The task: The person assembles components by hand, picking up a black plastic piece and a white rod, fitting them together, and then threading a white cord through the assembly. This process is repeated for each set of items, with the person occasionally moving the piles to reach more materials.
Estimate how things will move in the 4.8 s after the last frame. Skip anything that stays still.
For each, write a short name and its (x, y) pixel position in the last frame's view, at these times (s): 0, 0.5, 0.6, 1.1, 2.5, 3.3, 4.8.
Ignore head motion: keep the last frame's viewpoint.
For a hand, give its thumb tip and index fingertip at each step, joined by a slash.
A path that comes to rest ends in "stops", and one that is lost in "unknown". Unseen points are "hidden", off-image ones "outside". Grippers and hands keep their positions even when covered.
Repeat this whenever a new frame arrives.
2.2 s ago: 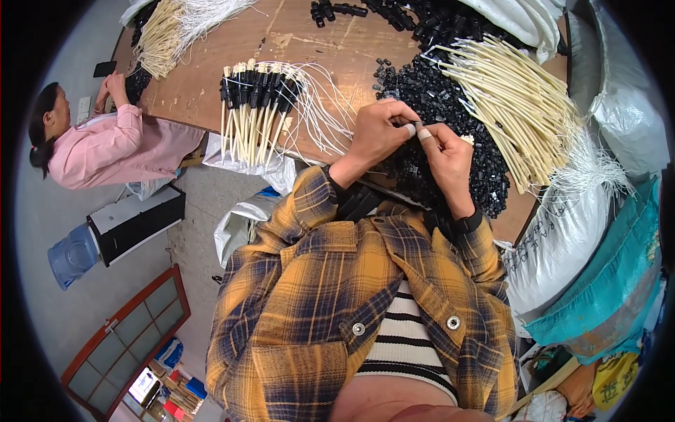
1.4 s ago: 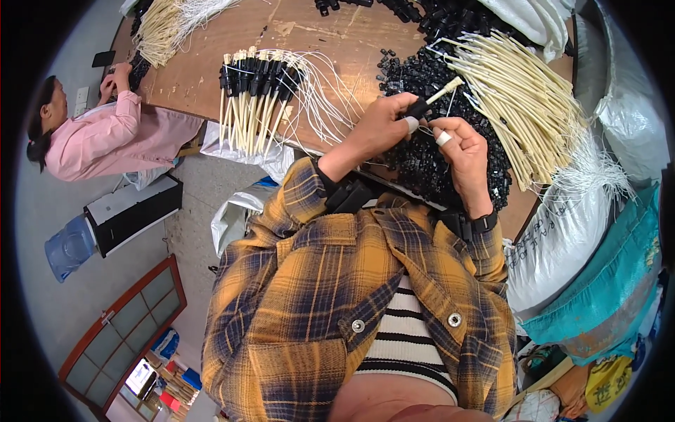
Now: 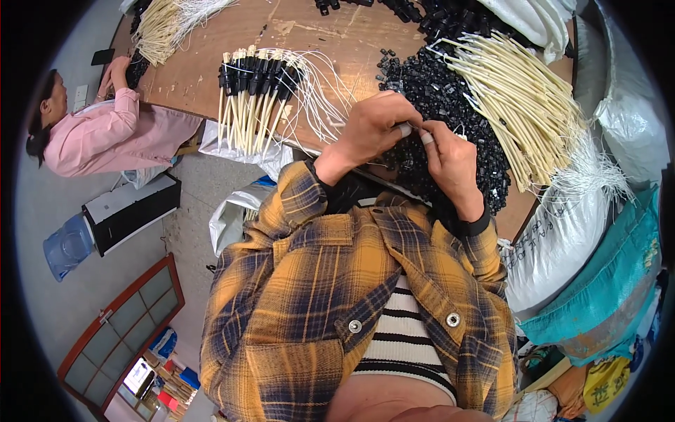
cream rod with black fitting and white cord: (416, 131) (417, 135) (424, 136) (426, 122) (328, 79) (225, 75) (225, 75)
black plastic tube fitting: (323, 6) (323, 6) (323, 6) (323, 6) (323, 6) (370, 29) (372, 74)
cream rod with white cord: hidden hidden hidden hidden hidden (487, 129) (427, 101)
small black plastic clip: hidden (381, 73) (377, 69) (428, 113) hidden hidden hidden
left hand: (409, 130)/(418, 117) (375, 75)/(385, 67) (371, 72)/(380, 63) (426, 115)/(431, 99) (325, 83)/(328, 73) (364, 35)/(365, 29) (381, 83)/(387, 62)
right hand: (422, 134)/(421, 123) (433, 131)/(431, 128) (440, 130)/(437, 128) (430, 117)/(423, 115) (439, 106)/(442, 99) (503, 140)/(509, 135) (463, 141)/(464, 126)

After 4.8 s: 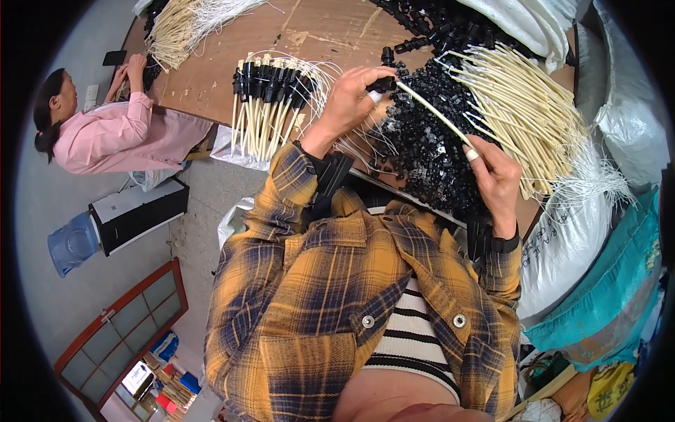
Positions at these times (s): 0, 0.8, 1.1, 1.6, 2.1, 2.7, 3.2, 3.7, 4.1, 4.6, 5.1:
black plastic tube fitting: (382, 85) (365, 99) (373, 98) (396, 103) (416, 117) (412, 128) (414, 137) (418, 139) (422, 142) (431, 134) (417, 126)
cream rod with white cord: (435, 112) (376, 91) (386, 85) (408, 94) (431, 106) (426, 120) (400, 136) (348, 134) (397, 139) (426, 137) (453, 137)
small black plastic clip: hidden hidden hidden hidden hidden hidden hidden hidden (392, 91) (435, 131) (426, 126)
left hand: (391, 94)/(396, 74) (379, 111)/(371, 106) (385, 110)/(384, 98) (406, 113)/(412, 110) (420, 130)/(427, 122) (405, 134)/(419, 119) (401, 139)/(420, 121) (410, 137)/(415, 131) (391, 95)/(396, 90) (424, 127)/(433, 121) (417, 126)/(426, 116)
right hand: (469, 150)/(469, 136) (484, 152)/(481, 152) (519, 137)/(523, 129) (453, 150)/(456, 143) (418, 148)/(428, 135) (437, 145)/(435, 137) (430, 141)/(428, 133) (425, 142)/(426, 135) (434, 140)/(432, 135) (437, 131)/(434, 128) (431, 130)/(434, 123)

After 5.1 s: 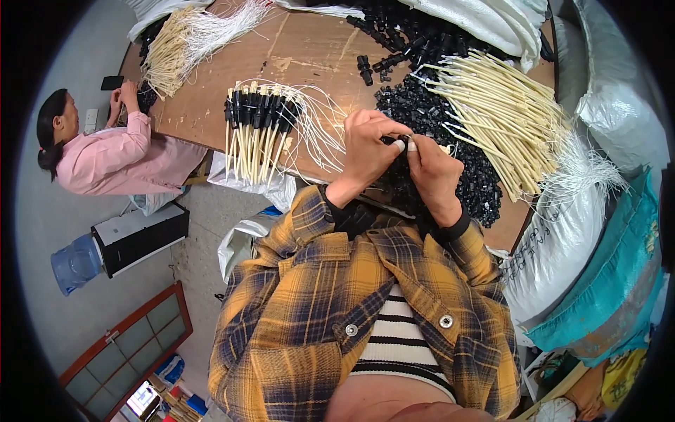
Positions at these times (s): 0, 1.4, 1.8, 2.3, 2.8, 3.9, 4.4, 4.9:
black plastic tube fitting: (399, 140) (259, 101) (229, 110) (229, 110) hidden hidden hidden hidden
cream rod with white cord: (435, 148) (254, 99) (227, 134) (227, 134) hidden hidden hidden hidden
black plastic tube fitting: (365, 70) (365, 70) (371, 68) (374, 104) (374, 129) (388, 133) (393, 146) (393, 151)
cream rod with white cord: hidden hidden (481, 148) (422, 111) (421, 141) (409, 123) (402, 141) (437, 152)
left hand: (398, 141)/(406, 131) (256, 105)/(249, 93) (372, 76)/(370, 68) (374, 110)/(392, 93) (367, 121)/(382, 119) (394, 145)/(401, 134) (379, 147)/(398, 132) (392, 157)/(405, 128)
right hand: (412, 144)/(413, 137) (407, 144)/(407, 134) (499, 156)/(501, 149) (447, 138)/(445, 125) (457, 163)/(463, 141) (413, 158)/(412, 151) (415, 150)/(415, 144) (410, 155)/(407, 145)

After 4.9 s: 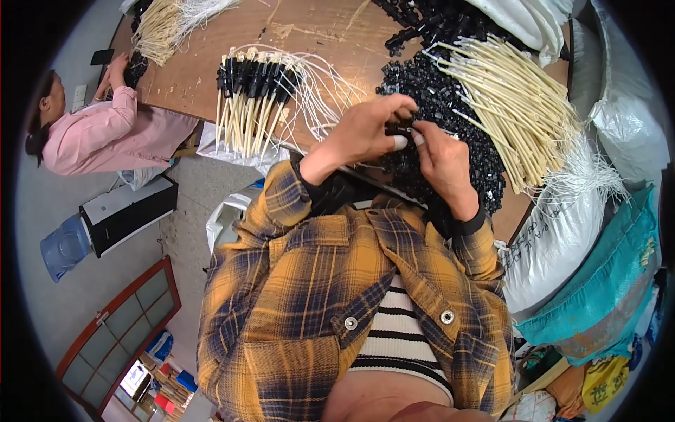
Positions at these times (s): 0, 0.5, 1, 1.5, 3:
black plastic tube fitting: (401, 130) (397, 129) (402, 136) (398, 148) (417, 136)
cream rod with white cord: (445, 135) (444, 136) (406, 144) (371, 152) (389, 132)
left hand: (396, 136)/(413, 107) (398, 139)/(412, 114) (397, 133)/(399, 130) (375, 112)/(386, 101) (349, 78)/(358, 66)
right hand: (416, 136)/(414, 125) (413, 134)/(413, 124) (411, 138)/(407, 127) (411, 143)/(406, 137) (429, 130)/(425, 131)

